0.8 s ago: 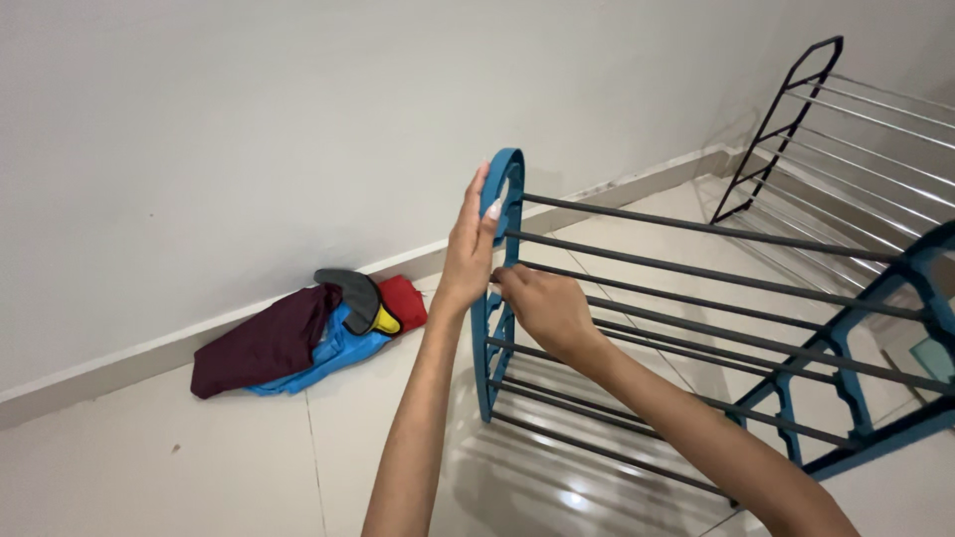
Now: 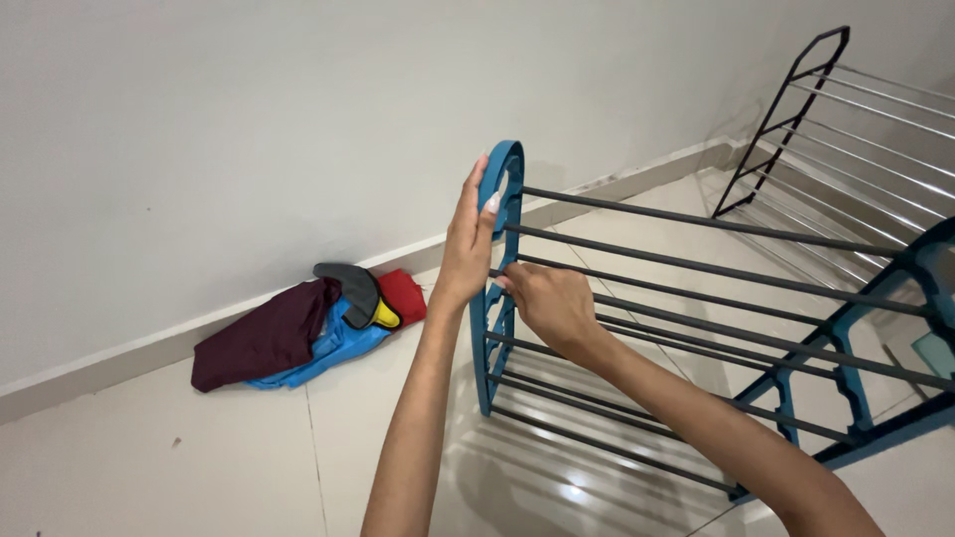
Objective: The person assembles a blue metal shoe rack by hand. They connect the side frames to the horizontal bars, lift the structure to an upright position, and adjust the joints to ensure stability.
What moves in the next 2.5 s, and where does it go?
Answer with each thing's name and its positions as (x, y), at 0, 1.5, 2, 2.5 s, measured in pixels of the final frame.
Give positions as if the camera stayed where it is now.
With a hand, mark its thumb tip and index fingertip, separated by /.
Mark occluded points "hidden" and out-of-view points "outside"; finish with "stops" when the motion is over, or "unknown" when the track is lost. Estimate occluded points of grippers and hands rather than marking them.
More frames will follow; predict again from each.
blue shoe rack with dark bars: (679, 334) (675, 332) (656, 396) (662, 401)
left hand: (492, 198)/(482, 158) (482, 204)/(475, 161) (483, 209)/(490, 168) (526, 178)/(530, 156)
right hand: (497, 281)/(513, 284) (555, 247)/(561, 246) (557, 269)/(573, 285) (537, 258)/(551, 254)

